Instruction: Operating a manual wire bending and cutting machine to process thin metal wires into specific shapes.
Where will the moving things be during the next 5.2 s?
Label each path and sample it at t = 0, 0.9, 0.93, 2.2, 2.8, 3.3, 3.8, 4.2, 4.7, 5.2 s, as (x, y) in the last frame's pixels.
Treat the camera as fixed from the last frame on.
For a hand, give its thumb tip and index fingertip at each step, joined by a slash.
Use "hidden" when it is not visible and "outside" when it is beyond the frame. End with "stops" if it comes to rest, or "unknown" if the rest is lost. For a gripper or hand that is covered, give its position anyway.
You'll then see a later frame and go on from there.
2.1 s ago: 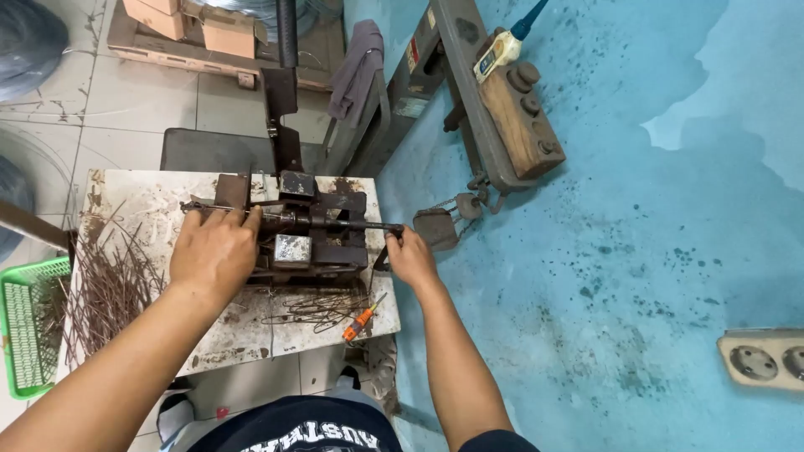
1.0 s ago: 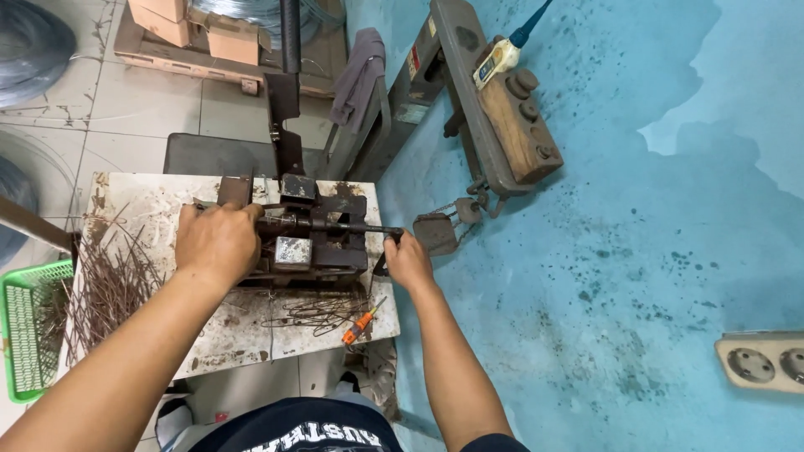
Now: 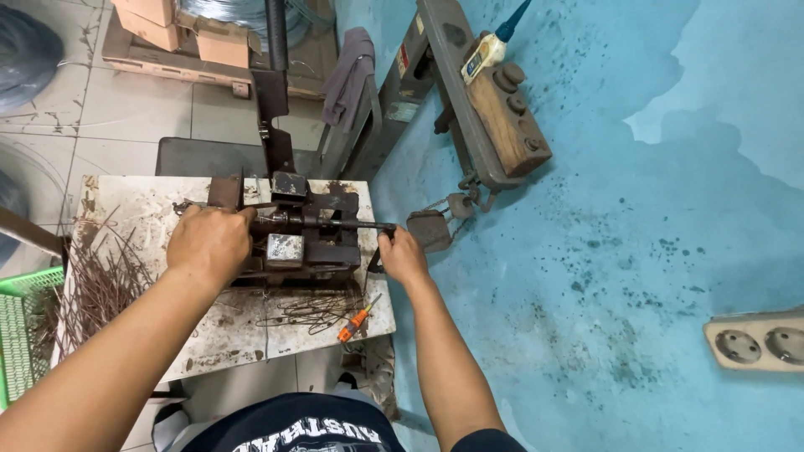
thin rusty wire piece: hidden hidden hidden (262, 309) (220, 299) (220, 299) (220, 299) (231, 297) (250, 284) (252, 213)
left hand: (233, 237)/(245, 231) (265, 194)/(267, 201) (267, 197)/(268, 201) (251, 284)/(251, 278) (195, 314)/(197, 318) (175, 318)/(166, 304) (145, 331)/(162, 313) (170, 311)/(170, 311) (200, 279)/(210, 287) (221, 243)/(214, 206)
right hand: (382, 236)/(386, 239) (385, 236)/(394, 239) (383, 236)/(393, 240) (277, 316)/(273, 302) (339, 307)/(338, 307) (336, 315)/(332, 300) (343, 306)/(340, 297) (318, 308)/(319, 298) (284, 281)/(284, 276) (283, 210)/(289, 213)

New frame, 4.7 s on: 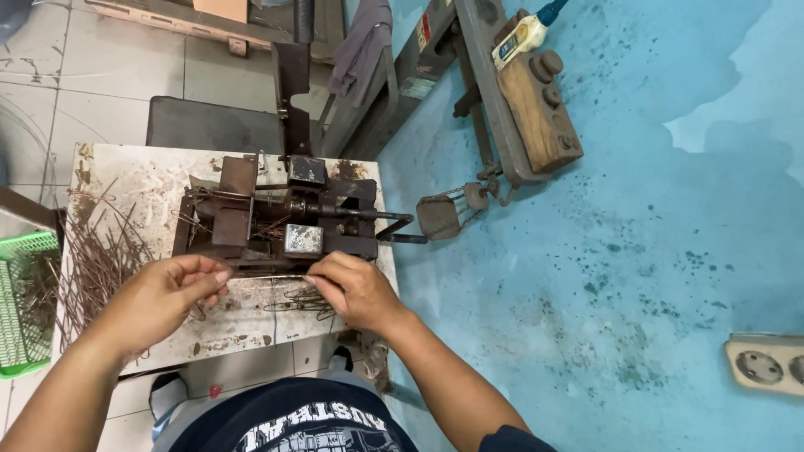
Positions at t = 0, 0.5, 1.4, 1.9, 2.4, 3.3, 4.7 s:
metal lever with black grip: (300, 38) (300, 38) (300, 38) (300, 38) (300, 38) (300, 38) (308, 262)
thin rusty wire piece: (266, 276) (269, 200) (260, 206) hidden hidden hidden hidden
left hand: (219, 276)/(228, 282) (243, 239)/(233, 196) (264, 227)/(255, 226) (255, 234)/(256, 212) (257, 235)/(258, 206) (283, 121)/(252, 78) (344, 291)/(326, 301)
right hand: (308, 281)/(307, 274) (307, 203)/(311, 205) (278, 235)/(273, 241) (405, 256)/(413, 240) (389, 238)/(387, 237) (372, 280)/(376, 250) (383, 228)/(377, 228)

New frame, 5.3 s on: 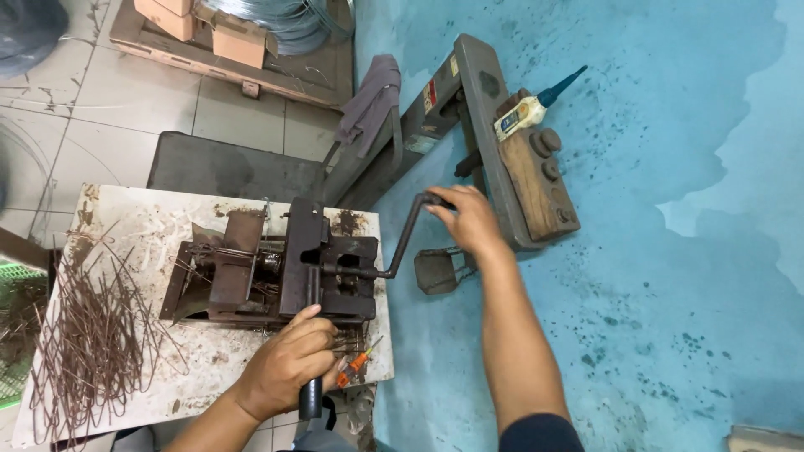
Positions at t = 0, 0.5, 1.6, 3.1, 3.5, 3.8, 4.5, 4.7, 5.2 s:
black metal crank handle: (406, 235) (393, 321) (409, 268) (422, 314) (415, 314) (415, 317) (412, 319) (399, 309) (386, 288)
metal lever with black grip: (310, 316) (312, 318) (312, 316) (341, 267) (330, 119) (315, 111) stops
left hand: (341, 361)/(324, 369) (343, 356)/(322, 367) (341, 355)/(324, 366) (381, 255)/(353, 278) (342, 130)/(327, 90) (307, 172)/(318, 130) (257, 262)/(275, 247) (225, 273)/(237, 245) (126, 410)/(142, 390)
right hand: (427, 208)/(428, 190) (403, 382)/(407, 376) (449, 293)/(440, 265) (413, 349)/(420, 374) (398, 346)/(414, 366) (394, 346)/(414, 368) (391, 346)/(404, 362) (375, 351)/(392, 324) (221, 363)/(214, 328)

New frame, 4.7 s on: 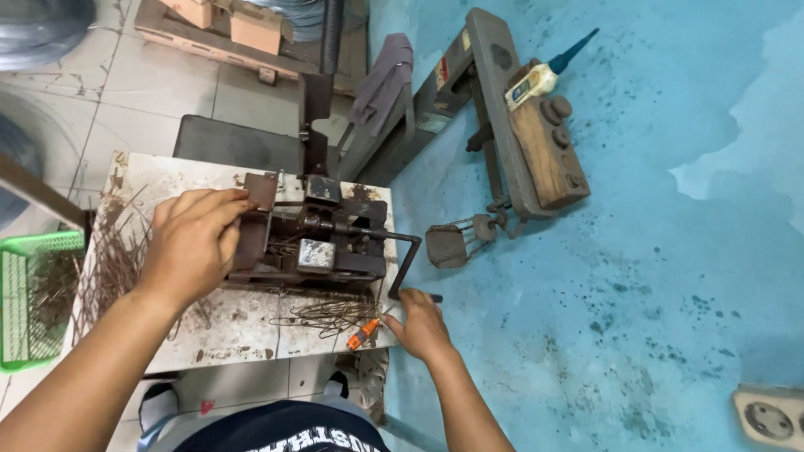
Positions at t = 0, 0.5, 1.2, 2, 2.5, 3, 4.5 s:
black metal crank handle: (404, 267) (398, 245) stops
thin rusty wire piece: hidden hidden hidden hidden (262, 322) (274, 365) (297, 217)
left hand: (238, 229)/(250, 204) (150, 357)/(164, 341) (159, 360)/(172, 347) (176, 352)/(185, 340) (216, 335)/(225, 308) (270, 372)/(277, 367) (259, 250)/(255, 210)
right hand: (383, 315)/(399, 291) (236, 322)/(229, 290) (248, 316)/(244, 304) (267, 314)/(249, 300) (299, 306)/(293, 315) (289, 367)/(278, 387) (343, 223)/(342, 224)

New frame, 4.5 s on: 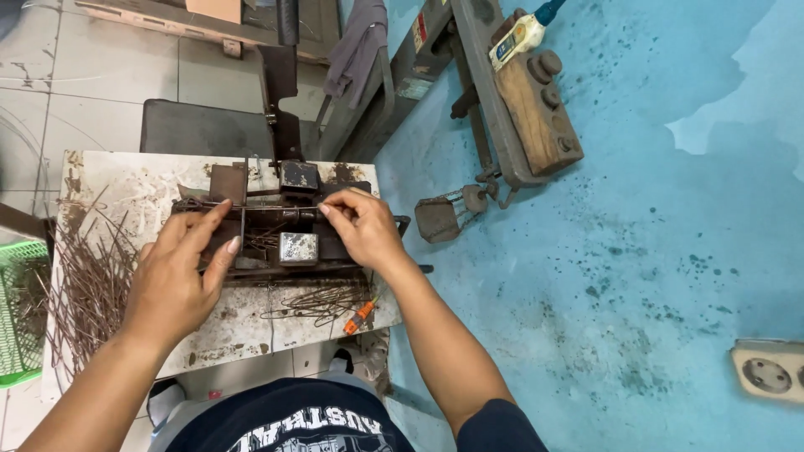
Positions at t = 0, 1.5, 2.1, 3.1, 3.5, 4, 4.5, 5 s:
black metal crank handle: (403, 230) (397, 231) (382, 185) (381, 241) (383, 256) (406, 184) (381, 253) (395, 175)
metal lever with black grip: (285, 40) (285, 40) (285, 40) (288, 51) (313, 200) (310, 264) stops
left hand: (234, 247)/(225, 203) (248, 237)/(248, 222) (248, 245)/(261, 187) outside (365, 190)/(333, 211) (348, 314)/(330, 316) (341, 306)/(323, 322) (342, 308)/(324, 320)
right hand: (323, 209)/(323, 209) (393, 248)/(395, 238) (384, 226)/(385, 173) (371, 288)/(372, 266) (399, 297)/(392, 305) (444, 167)/(451, 152) (379, 297)/(377, 290) (417, 142)/(416, 125)

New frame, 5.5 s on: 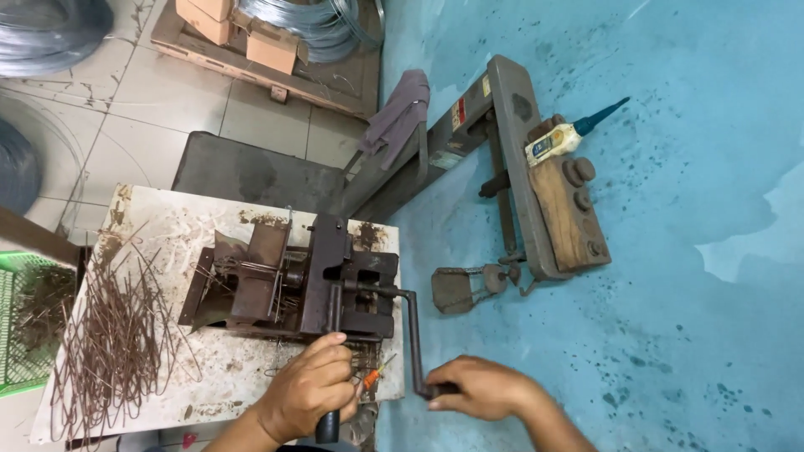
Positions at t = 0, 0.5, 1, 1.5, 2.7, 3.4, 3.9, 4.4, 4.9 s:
black metal crank handle: (415, 343) (402, 288) (439, 287) (401, 300) (403, 262) (421, 345) (427, 344) (419, 334) (419, 280)
metal lever with black grip: (333, 336) (333, 335) (331, 336) (333, 337) (332, 335) (359, 323) (352, 148) (354, 124) (354, 124)
left hand: (361, 388)/(344, 399) (361, 385)/(341, 398) (364, 383)/(343, 395) (360, 383)/(340, 397) (366, 391)/(346, 402) (415, 327)/(376, 342) (395, 138)/(366, 89) (316, 240)/(320, 218) (183, 404)/(186, 390)
right hand: (427, 406)/(432, 398) (405, 280)/(403, 286) (483, 303)/(472, 284) (392, 334)/(399, 333) (406, 245)/(409, 232) (404, 393)/(424, 397) (410, 390)/(435, 392) (407, 378)/(417, 378) (259, 407)/(263, 407)

